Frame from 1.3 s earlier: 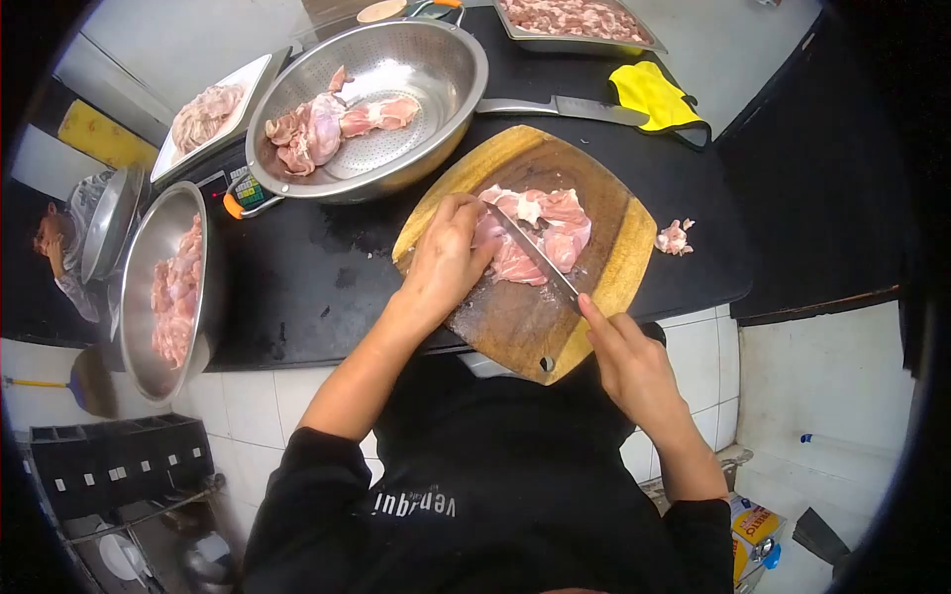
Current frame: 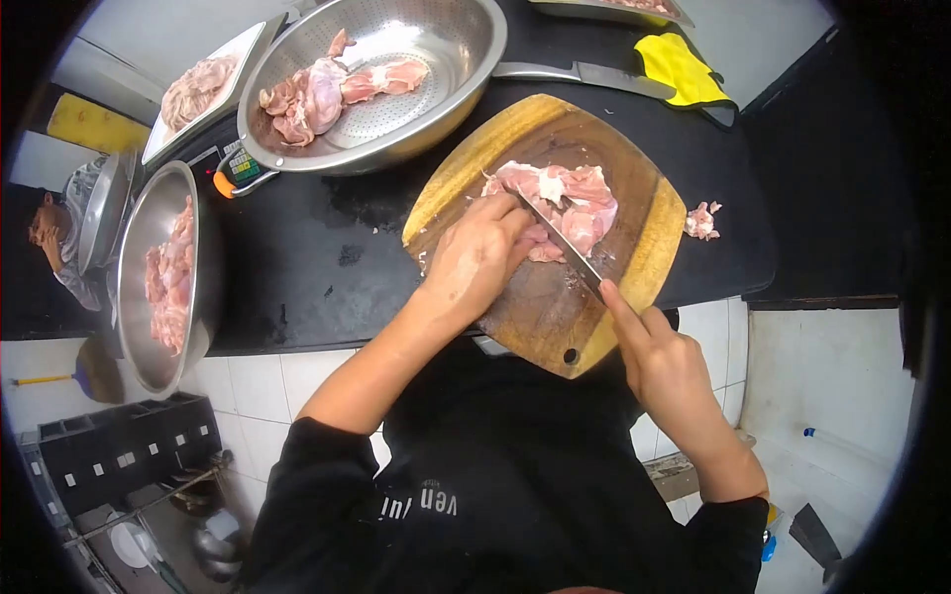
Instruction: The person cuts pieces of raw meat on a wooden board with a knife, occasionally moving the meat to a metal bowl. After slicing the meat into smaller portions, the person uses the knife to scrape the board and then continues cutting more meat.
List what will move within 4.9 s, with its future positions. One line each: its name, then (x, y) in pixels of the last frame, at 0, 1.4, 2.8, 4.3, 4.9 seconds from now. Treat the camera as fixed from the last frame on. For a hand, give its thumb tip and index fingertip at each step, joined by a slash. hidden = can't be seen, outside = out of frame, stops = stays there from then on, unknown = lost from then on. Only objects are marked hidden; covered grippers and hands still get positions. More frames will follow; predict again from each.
black-handled knife: (574, 254) (638, 295) (591, 237) (531, 316) (540, 289)
strip of raw meat: hidden (529, 262) (509, 248) (494, 252) (520, 247)
left hand: (530, 235)/(527, 214) (516, 253)/(527, 234) (479, 226)/(472, 209) (472, 276)/(463, 263) (416, 237)/(428, 223)
right hand: (638, 342)/(608, 280) (691, 364)/(682, 325) (632, 295)/(626, 249) (581, 387)/(569, 335) (596, 360)/(587, 306)

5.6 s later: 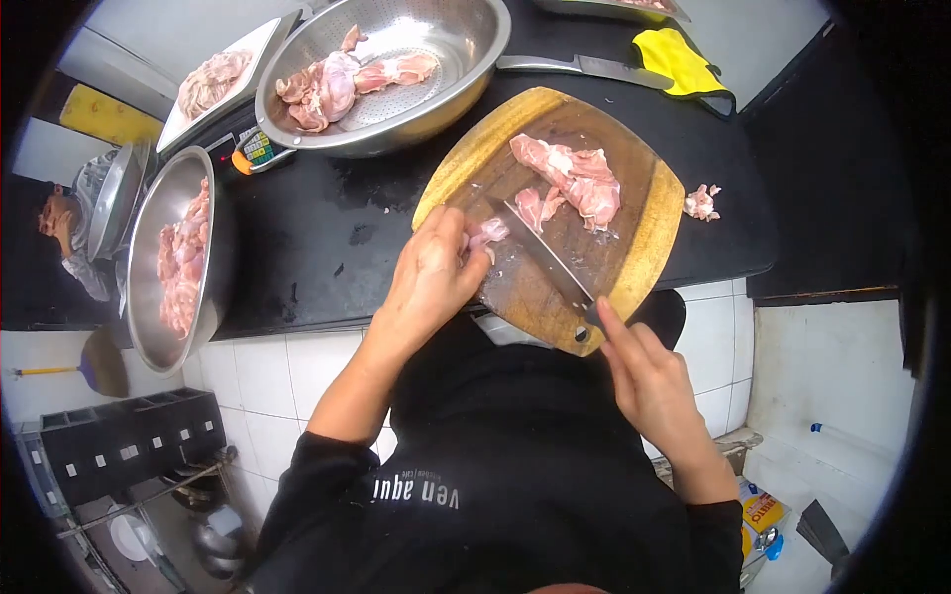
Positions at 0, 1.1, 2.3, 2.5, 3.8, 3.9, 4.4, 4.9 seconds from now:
black-handled knife: (562, 276) (580, 259) (555, 265) (622, 244) (576, 274) (576, 272) (569, 263) (648, 235)
strip of raw meat: (535, 208) (521, 219) (529, 208) (529, 208) (525, 213) (526, 215) (481, 196) hidden
left hand: (483, 241)/(469, 227) (508, 245)/(497, 229) (469, 204)/(462, 192) (475, 191)/(473, 203) (503, 220)/(512, 207) (502, 226)/(510, 218) (467, 186)/(470, 179) (537, 207)/(532, 183)
right hand: (608, 349)/(602, 292) (632, 327)/(622, 275) (604, 325)/(597, 270) (659, 324)/(660, 269) (620, 344)/(620, 287) (625, 345)/(621, 287) (620, 343)/(610, 279) (673, 309)/(679, 261)

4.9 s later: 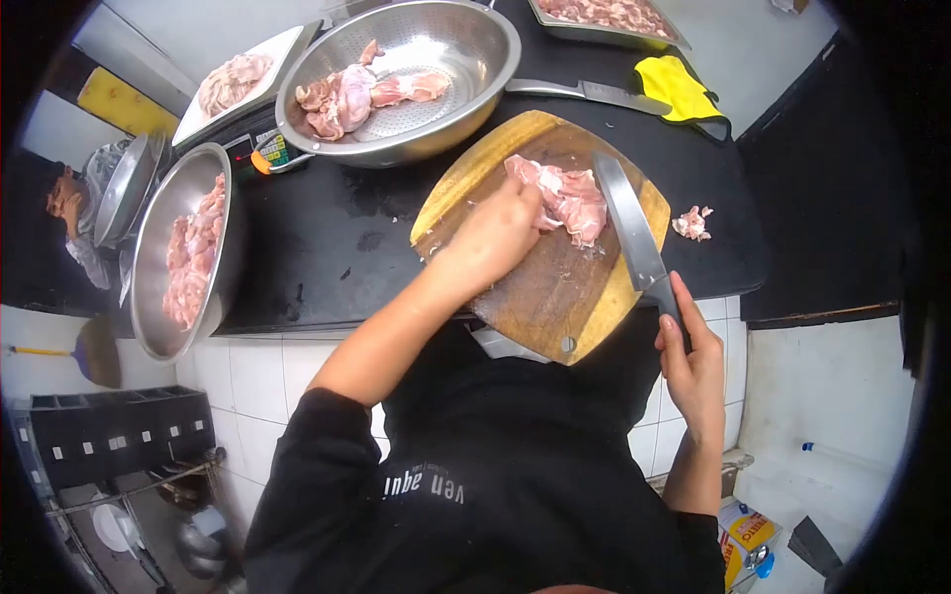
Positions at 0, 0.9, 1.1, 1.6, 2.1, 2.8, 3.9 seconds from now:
black-handled knife: (639, 249) (624, 247) (640, 260) (645, 271) (709, 265) (667, 206) (656, 259)
steel-handled santoku knife: (590, 92) (590, 92) (590, 92) (593, 95) (590, 203) (586, 237) (583, 230)
left hand: (536, 222)/(532, 199) (489, 198)/(491, 161) (558, 181)/(568, 149) (549, 104)/(546, 81) (558, 242)/(525, 218) (560, 263)/(528, 248) (554, 258)/(523, 246)
right hand: (661, 319)/(668, 275) (651, 317)/(656, 278) (663, 334)/(670, 295) (658, 328)/(668, 298) (711, 320)/(705, 307) (683, 236)/(692, 252) (678, 302)/(687, 319)

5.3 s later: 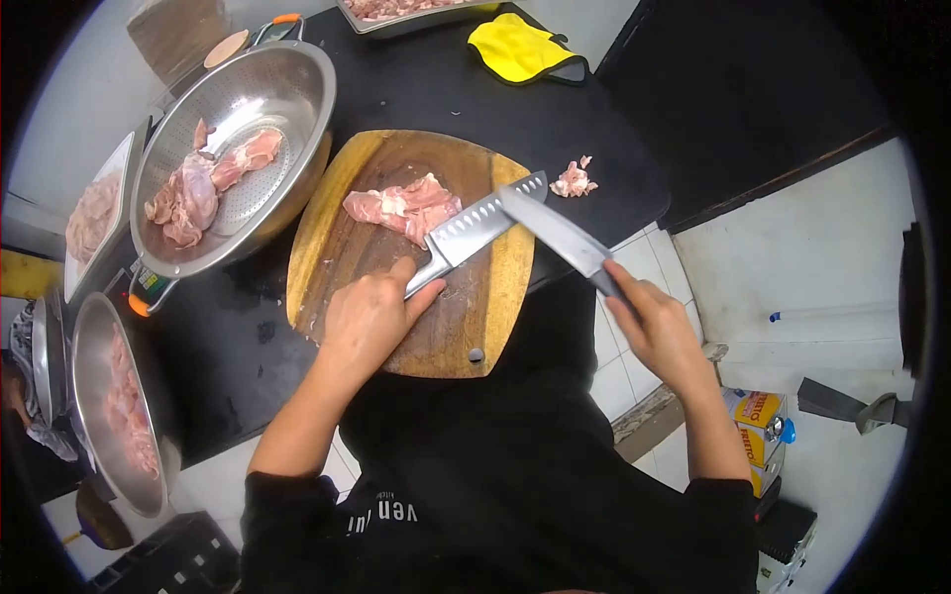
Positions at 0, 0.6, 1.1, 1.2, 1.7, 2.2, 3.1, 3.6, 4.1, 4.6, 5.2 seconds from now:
black-handled knife: (572, 245) (559, 226) (557, 238) (510, 234) (476, 214) (476, 198) (528, 228) (527, 261) (522, 222) (558, 136) (599, 215)
steel-handled santoku knife: (458, 239) (457, 239) (457, 240) (458, 239) (459, 241) (460, 240) (460, 241) (453, 240) (453, 239) (446, 212) (463, 105)
left hand: (436, 283)/(402, 284) (438, 287)/(404, 282) (437, 286)/(403, 285) (440, 286)/(406, 282) (440, 284)/(404, 282) (439, 288)/(405, 284) (439, 284)/(406, 279) (436, 283)/(402, 283) (436, 285)/(401, 283) (418, 263)/(387, 249) (431, 117)/(420, 103)
right hand: (613, 298)/(608, 256) (601, 281)/(593, 245) (595, 297)/(584, 262) (547, 284)/(540, 248) (512, 261)/(503, 230) (512, 248)/(505, 216) (569, 281)/(559, 248) (589, 289)/(574, 314) (574, 238)/(575, 274) (602, 168)/(582, 195) (638, 268)/(610, 285)

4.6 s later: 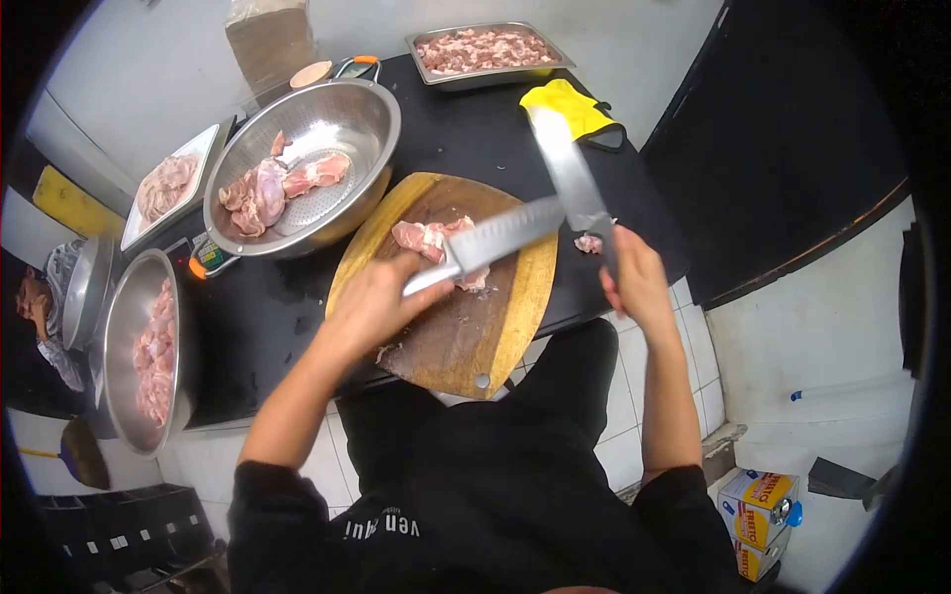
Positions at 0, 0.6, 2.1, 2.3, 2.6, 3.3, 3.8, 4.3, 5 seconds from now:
black-handled knife: (580, 193) (610, 267) (554, 285) (578, 279) (569, 268) (520, 290) (509, 287) (468, 297) (460, 309)
steel-handled santoku knife: (475, 248) (508, 160) (491, 166) stops
large piece of raw meat: (435, 241) (435, 241) (463, 259) (453, 249) (470, 214) (463, 270) (462, 269) (462, 263) (470, 259)
left hand: (445, 286)/(422, 272) (480, 168)/(472, 155) (468, 249)/(467, 215) (461, 226)/(443, 214) (474, 188)/(468, 189) (447, 277)/(431, 258) (453, 261)/(436, 254) (413, 276)/(409, 257) (420, 270)/(415, 256)
right hand: (615, 223)/(597, 248) (641, 318)/(615, 334) (590, 332)/(580, 338) (609, 330)/(597, 339) (605, 319)/(593, 330) (551, 340)/(552, 324) (545, 348)/(545, 323) (512, 363)/(508, 318) (501, 381)/(486, 324)

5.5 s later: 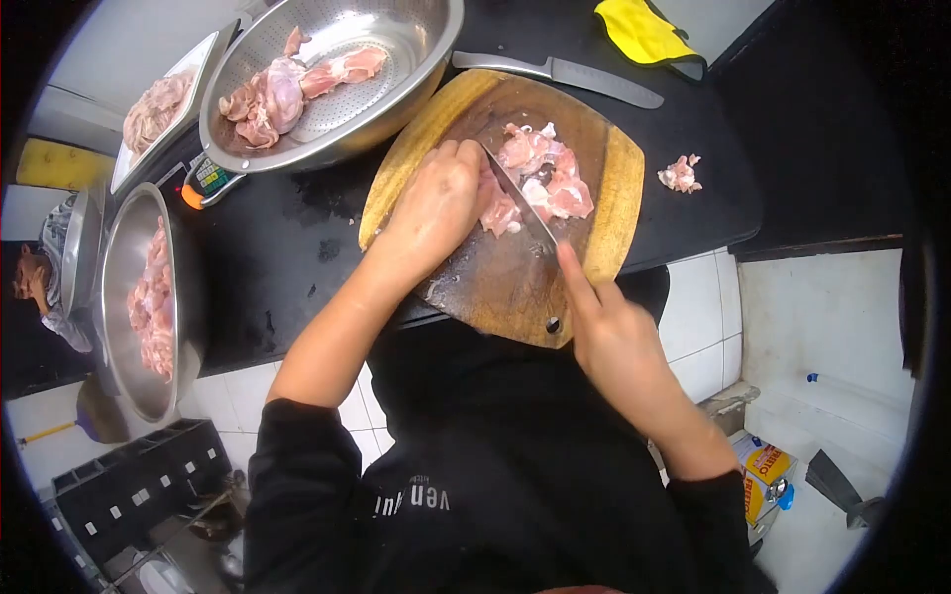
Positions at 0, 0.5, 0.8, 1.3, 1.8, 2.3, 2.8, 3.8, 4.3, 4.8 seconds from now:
black-handled knife: (535, 221) (542, 220) (543, 215) (556, 222) (525, 280) (491, 242) (557, 251) (580, 229) (614, 208) (619, 218)
short strip of raw meat: hidden (498, 206) (487, 204) (476, 216) (476, 215) (490, 206) (483, 213) (504, 201) (506, 201) hidden
left hand: (486, 177)/(473, 163) (497, 205)/(491, 178) (488, 192)/(498, 162) (430, 239)/(422, 218) (452, 239)/(444, 217) (447, 237)/(444, 218) (465, 221)/(450, 187) (407, 213)/(399, 188) (505, 204)/(506, 180) (504, 135)/(510, 93)
right hand: (584, 311)/(568, 238) (586, 293)/(577, 228) (585, 284)/(580, 224) (608, 295)/(604, 241) (586, 354)/(567, 300) (553, 312)/(524, 251) (615, 333)/(605, 279) (641, 314)/(636, 263) (651, 296)/(656, 248) (654, 301)/(658, 256)

